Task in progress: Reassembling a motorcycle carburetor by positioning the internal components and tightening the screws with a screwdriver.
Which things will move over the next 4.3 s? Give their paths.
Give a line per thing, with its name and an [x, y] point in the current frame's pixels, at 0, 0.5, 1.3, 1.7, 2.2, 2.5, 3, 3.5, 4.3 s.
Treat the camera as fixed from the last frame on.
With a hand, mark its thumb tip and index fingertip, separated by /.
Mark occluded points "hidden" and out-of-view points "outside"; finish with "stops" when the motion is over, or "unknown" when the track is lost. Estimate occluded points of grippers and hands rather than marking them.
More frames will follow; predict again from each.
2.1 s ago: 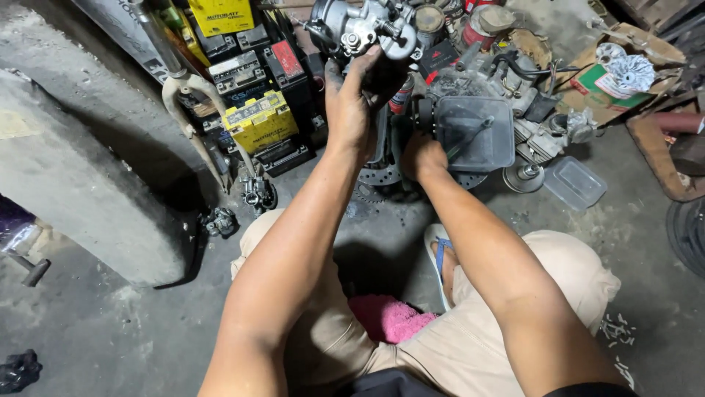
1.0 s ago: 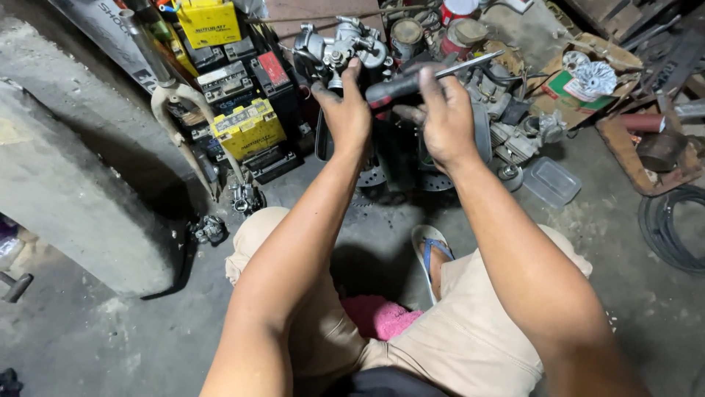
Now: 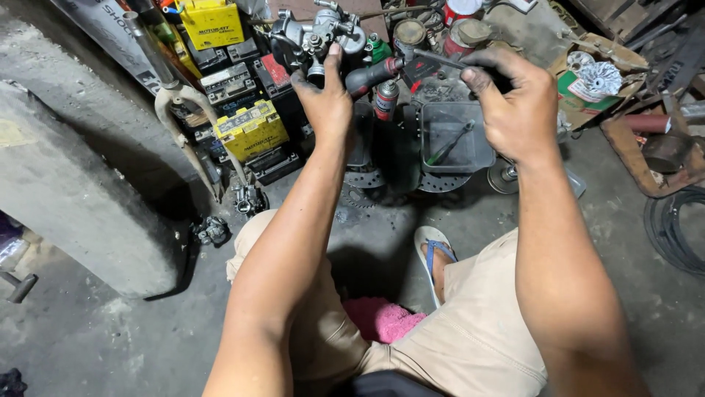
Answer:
silver motorcycle carburetor: [317, 40] [326, 39] [342, 38] [340, 43] [350, 47] [347, 43] [363, 50] [360, 55] [356, 50]
black and red screwdriver: [410, 62] [421, 80] [425, 101] [422, 94] [451, 72] [481, 51] [465, 56] [451, 77] [447, 84]
left hand: [333, 51]/[302, 69] [344, 53]/[301, 57] [362, 61]/[314, 46] [352, 58]/[325, 65] [363, 61]/[342, 71] [347, 55]/[332, 51] [363, 59]/[351, 56] [333, 56]/[352, 57] [347, 60]/[343, 51]
right hand: [467, 69]/[467, 63] [460, 82]/[466, 71] [448, 110]/[453, 97] [445, 122]/[434, 88] [429, 84]/[436, 68] [472, 68]/[491, 18] [467, 83]/[476, 47] [459, 93]/[467, 66] [470, 84]/[480, 74]

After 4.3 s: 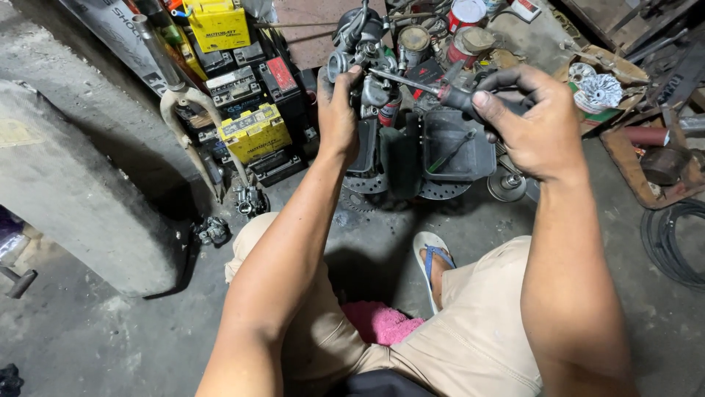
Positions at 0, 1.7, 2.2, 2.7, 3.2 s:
silver motorcycle carburetor: [362, 61] [379, 67] [375, 68] stops
black and red screwdriver: [452, 97] [453, 37] [461, 55] [466, 54] [468, 60]
left hand: [353, 70]/[349, 61] [372, 78]/[350, 66] [367, 81]/[340, 71] stops
right hand: [474, 98]/[484, 89] [459, 27]/[490, 3] [473, 23]/[490, 16] [499, 43]/[493, 38] [491, 21]/[525, 50]

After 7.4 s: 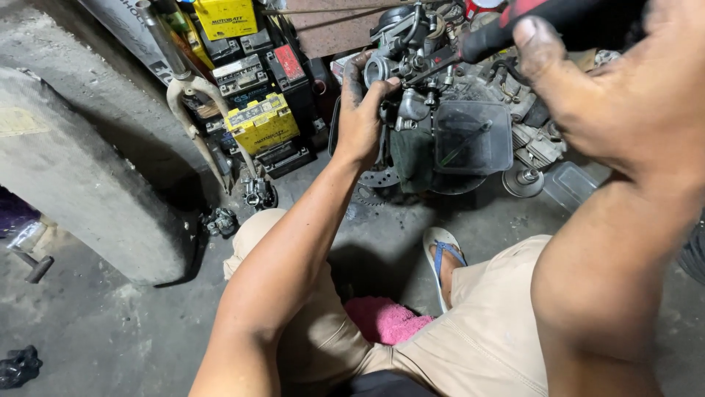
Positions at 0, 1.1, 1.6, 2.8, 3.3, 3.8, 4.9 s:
black and red screwdriver: [485, 42] [492, 54] [501, 57] [497, 57] stops
right hand: [524, 10]/outside [525, 30]/[557, 24] [533, 25]/[573, 42] [531, 49]/[570, 26] [531, 9]/[571, 18] [531, 39]/[572, 17] [525, 28]/[567, 13]

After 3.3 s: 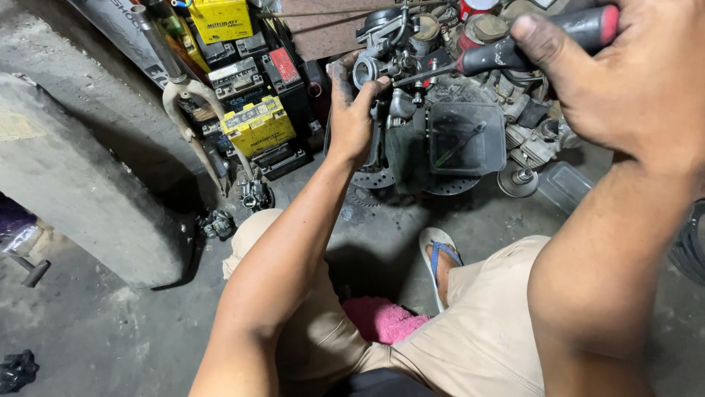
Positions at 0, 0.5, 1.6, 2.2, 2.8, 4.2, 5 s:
silver motorcycle carburetor: [389, 62] [389, 61] [391, 62] [386, 59] [360, 51] stops
black and red screwdriver: [485, 58] [485, 56] [484, 59] [480, 56] [469, 55] [468, 69] [472, 71]
left hand: [381, 79]/[361, 54] [381, 79]/[361, 51] [385, 79]/[364, 56] [379, 77]/[357, 54] [364, 66]/[337, 50] [367, 74]/[310, 47] [363, 62]/[339, 47]
right hand: [518, 14]/[557, 22] [518, 43]/[557, 22] [512, 32]/[552, 18] [512, 34]/[560, 38] [506, 32]/[522, 33] [496, 78]/[514, 45] [504, 79]/[521, 54]

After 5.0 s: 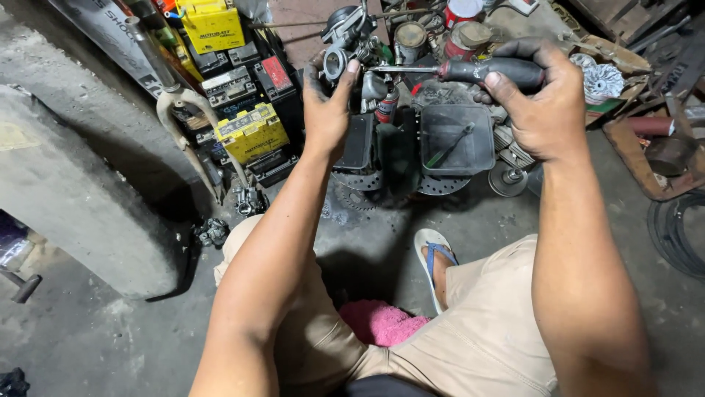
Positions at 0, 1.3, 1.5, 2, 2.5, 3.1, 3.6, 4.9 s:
black and red screwdriver: [456, 71] [469, 82] [468, 78] [464, 79] [469, 77] [461, 79] stops
left hand: [352, 65]/[328, 53] [373, 77]/[335, 46] [371, 74]/[318, 50] [368, 73]/[326, 48] [372, 77]/[326, 48] [363, 73]/[321, 45] stops
right hand: [486, 77]/[501, 53] [495, 87]/[507, 65] [496, 87]/[513, 57] [491, 84]/[508, 62] [504, 63]/[517, 67] [494, 82]/[510, 68] [509, 64]/[501, 81] [502, 72]/[504, 78]

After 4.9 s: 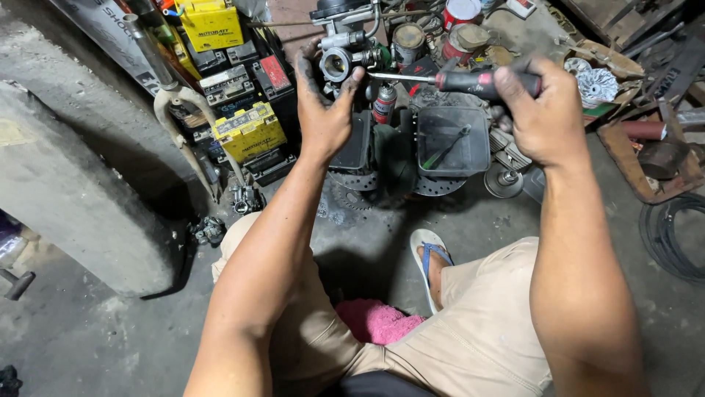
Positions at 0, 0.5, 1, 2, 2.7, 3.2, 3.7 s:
right hand: [497, 75]/[498, 81] [508, 70]/[500, 95] [486, 92]/[495, 69] [500, 82]/[505, 63] [497, 82]/[503, 66] [492, 82]/[510, 59] [493, 85]/[510, 64]

